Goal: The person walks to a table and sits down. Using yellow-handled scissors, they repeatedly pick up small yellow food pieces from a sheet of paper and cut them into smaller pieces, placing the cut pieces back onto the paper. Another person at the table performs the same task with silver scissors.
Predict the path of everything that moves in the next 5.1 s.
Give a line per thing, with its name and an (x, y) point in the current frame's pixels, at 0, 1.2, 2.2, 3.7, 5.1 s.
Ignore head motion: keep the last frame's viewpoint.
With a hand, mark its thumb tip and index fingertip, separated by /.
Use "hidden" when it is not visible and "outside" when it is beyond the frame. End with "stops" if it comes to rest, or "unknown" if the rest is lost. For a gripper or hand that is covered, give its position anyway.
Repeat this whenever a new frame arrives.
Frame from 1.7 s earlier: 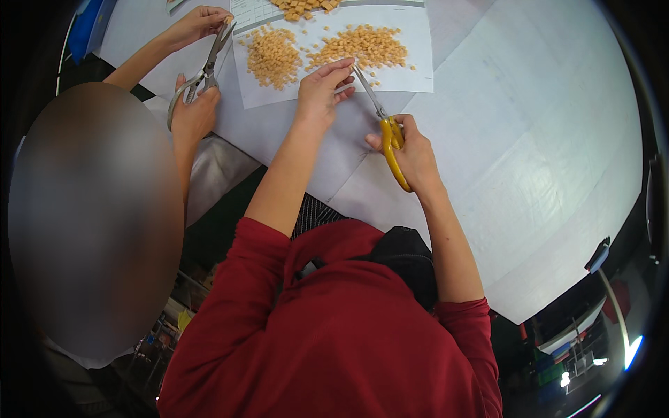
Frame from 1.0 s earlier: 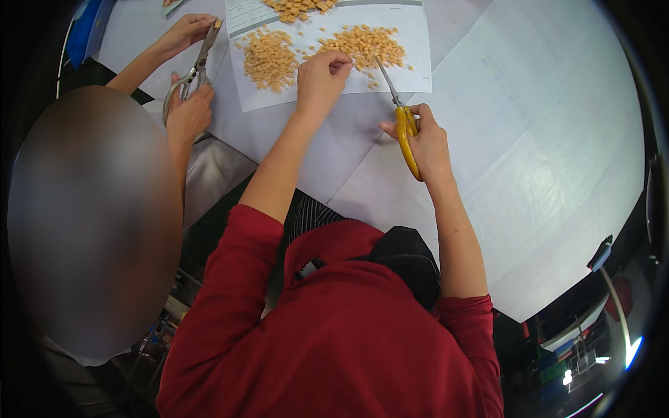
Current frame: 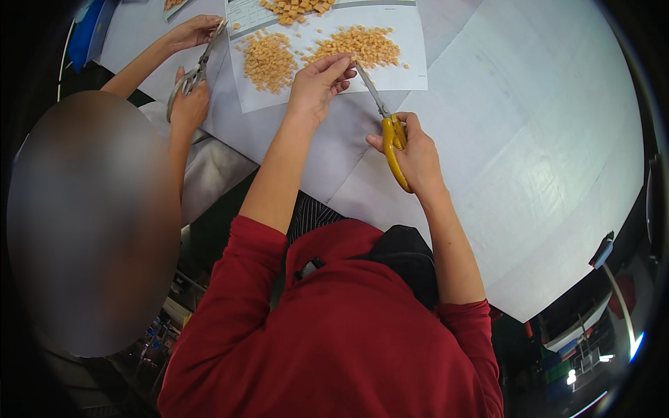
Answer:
yellow-handled scissors: (389, 124) (406, 120) (389, 125) (394, 125) (387, 120)
left hand: (344, 59)/(348, 56) (360, 67)/(352, 64) (348, 67)/(349, 60) (357, 64)/(358, 62) (348, 67)/(346, 56)
right hand: (366, 138)/(397, 122) (384, 128)/(414, 123) (368, 139)/(400, 122) (370, 138)/(403, 123) (368, 134)/(397, 122)

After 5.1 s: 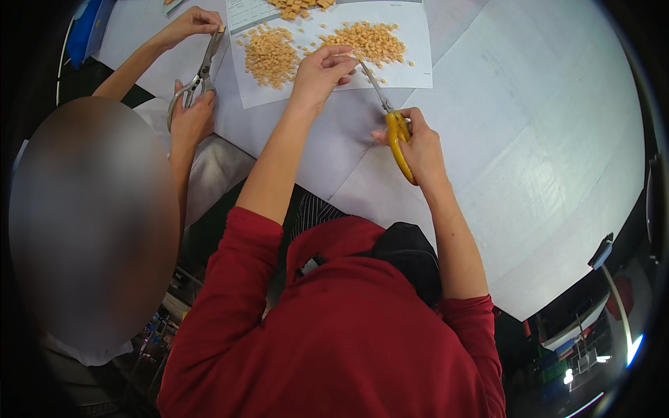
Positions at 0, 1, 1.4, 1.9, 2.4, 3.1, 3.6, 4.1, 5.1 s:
yellow-handled scissors: (392, 118) (396, 126) (403, 114) (411, 110) (389, 113) (382, 122) (383, 122) (387, 122) (381, 122)
yellow food cube: hidden hidden hidden hidden (354, 46) (349, 63) (356, 71) stops
left hand: (352, 63)/(351, 52) (362, 68)/(361, 63) (335, 32)/(328, 25) (327, 10)/(321, 5) (344, 49)/(347, 41) (340, 68)/(344, 60) (351, 73)/(351, 71) stops
right hand: (372, 133)/(402, 120) (373, 140)/(405, 125) (383, 125)/(411, 117) (389, 120)/(418, 113) (365, 129)/(399, 111) (359, 140)/(394, 119) (362, 136)/(394, 124) (366, 135)/(397, 121) (363, 135)/(394, 125)

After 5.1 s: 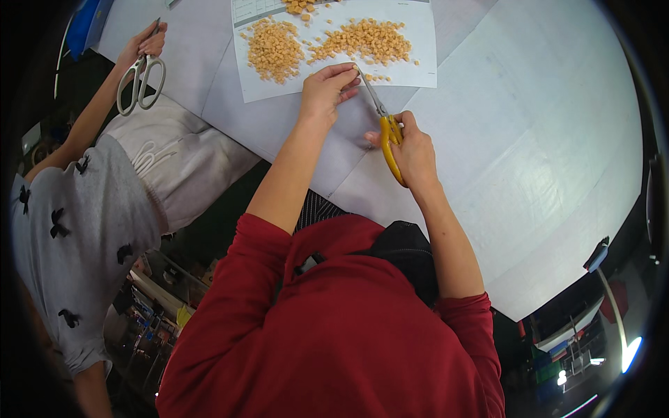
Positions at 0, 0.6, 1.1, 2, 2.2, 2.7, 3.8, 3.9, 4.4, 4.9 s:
yellow-handled scissors: (385, 122) (385, 122) (412, 108) (395, 116) (395, 114) (407, 114) (392, 121) stops
left hand: (353, 70)/(352, 66) (348, 66)/(348, 55) (364, 63)/(366, 57) (355, 55)/(355, 48) (356, 57)/(354, 51) (365, 81)/(366, 75) (357, 66)/(355, 63) (358, 65)/(356, 63) (356, 61)/(352, 56) (355, 58)/(352, 47)
right hand: (366, 135)/(397, 126) (363, 136)/(394, 123) (388, 117)/(418, 112) (372, 131)/(404, 115) (373, 127)/(406, 115) (384, 124)/(414, 116) (369, 135)/(403, 118) stops

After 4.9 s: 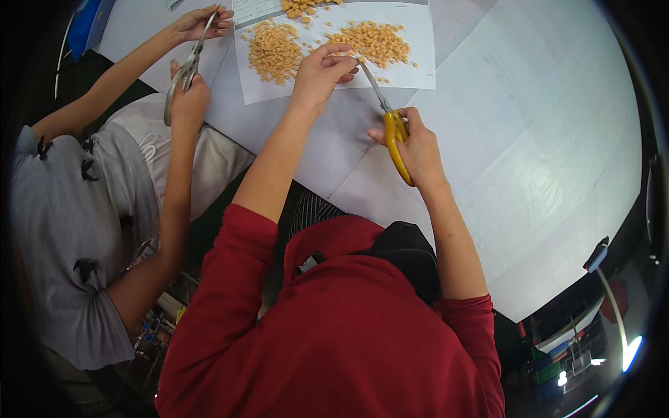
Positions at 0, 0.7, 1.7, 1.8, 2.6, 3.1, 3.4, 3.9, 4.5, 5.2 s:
yellow-handled scissors: (391, 118) (412, 112) (394, 123) (394, 122) (402, 114) (395, 110) (390, 119) (386, 123) stops
yellow food cube: hidden hidden hidden hidden hidden (356, 33) (357, 54) (355, 61) (355, 69) (353, 68)
left hand: (354, 61)/(350, 50) (374, 64)/(375, 60) (358, 61)/(359, 55) (358, 61)/(359, 55) (334, 10)/(328, 6) (348, 35)/(348, 32) (348, 57)/(349, 51) (346, 64)/(347, 57) (351, 71)/(349, 69) (347, 70)/(346, 63)
right hand: (368, 132)/(398, 120) (389, 120)/(418, 114) (370, 137)/(404, 122) (369, 137)/(403, 122) (383, 124)/(411, 117) (372, 124)/(404, 108) (368, 133)/(401, 114) (363, 138)/(398, 118) (363, 135)/(393, 126) (363, 138)/(394, 124)

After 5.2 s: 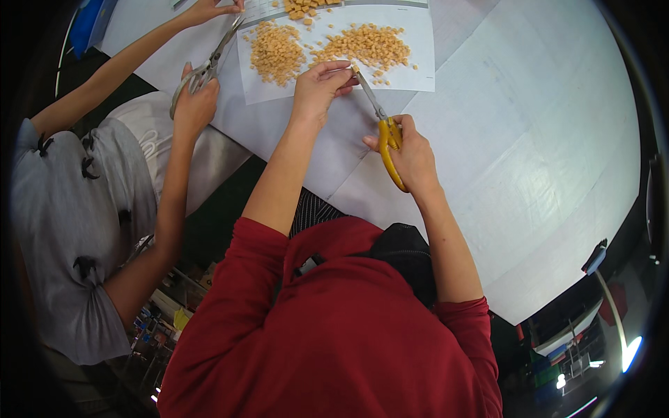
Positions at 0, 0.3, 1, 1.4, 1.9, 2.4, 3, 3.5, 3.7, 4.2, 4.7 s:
yellow-handled scissors: (384, 125) (386, 125) (388, 123) (388, 125) (410, 111) (405, 118) (392, 124) (392, 124) (402, 118) (409, 119) (395, 124)
left hand: (349, 71)/(348, 65) (351, 70)/(349, 65) (347, 68)/(347, 61) (352, 69)/(351, 60) (364, 69)/(362, 66) (369, 70)/(365, 66) (355, 62)/(358, 61) (357, 63)/(359, 62) (365, 67)/(363, 60) (374, 68)/(372, 62) (358, 65)/(360, 66)
right hand: (364, 139)/(395, 125) (366, 138)/(396, 126) (366, 136)/(400, 124) (366, 138)/(399, 125) (388, 118)/(418, 117) (383, 128)/(413, 120) (370, 137)/(404, 121) (368, 137)/(404, 123) (382, 128)/(413, 121) (386, 128)/(417, 118) (372, 137)/(404, 121)

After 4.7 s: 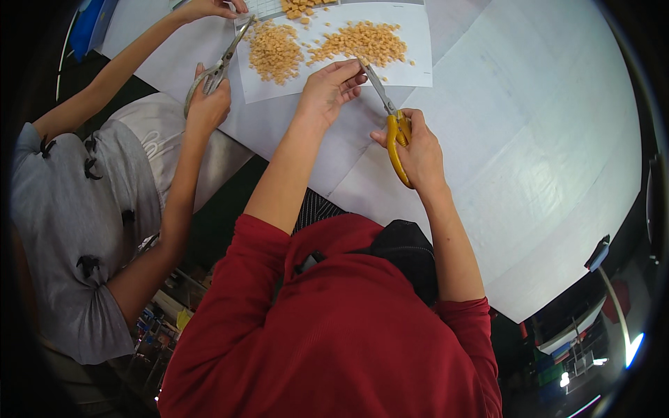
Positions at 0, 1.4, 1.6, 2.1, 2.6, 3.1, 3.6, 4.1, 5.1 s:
yellow-handled scissors: (393, 120) (388, 119) (394, 114) (403, 113) (394, 119) (392, 119) (407, 117) (410, 110) (388, 120)
left hand: (355, 63)/(357, 64) (355, 66)/(353, 58) (356, 64)/(350, 56) (363, 62)/(359, 58) (353, 61)/(353, 53) (354, 63)/(352, 49) (362, 89)/(356, 84) (344, 24)/(341, 18) (347, 59)/(347, 56)
right hand: (371, 134)/(403, 117) (368, 131)/(398, 119) (374, 125)/(404, 116) (380, 124)/(410, 115) (371, 132)/(404, 119) (370, 133)/(401, 121) (386, 126)/(416, 118) (390, 119)/(417, 114) (365, 134)/(398, 117)

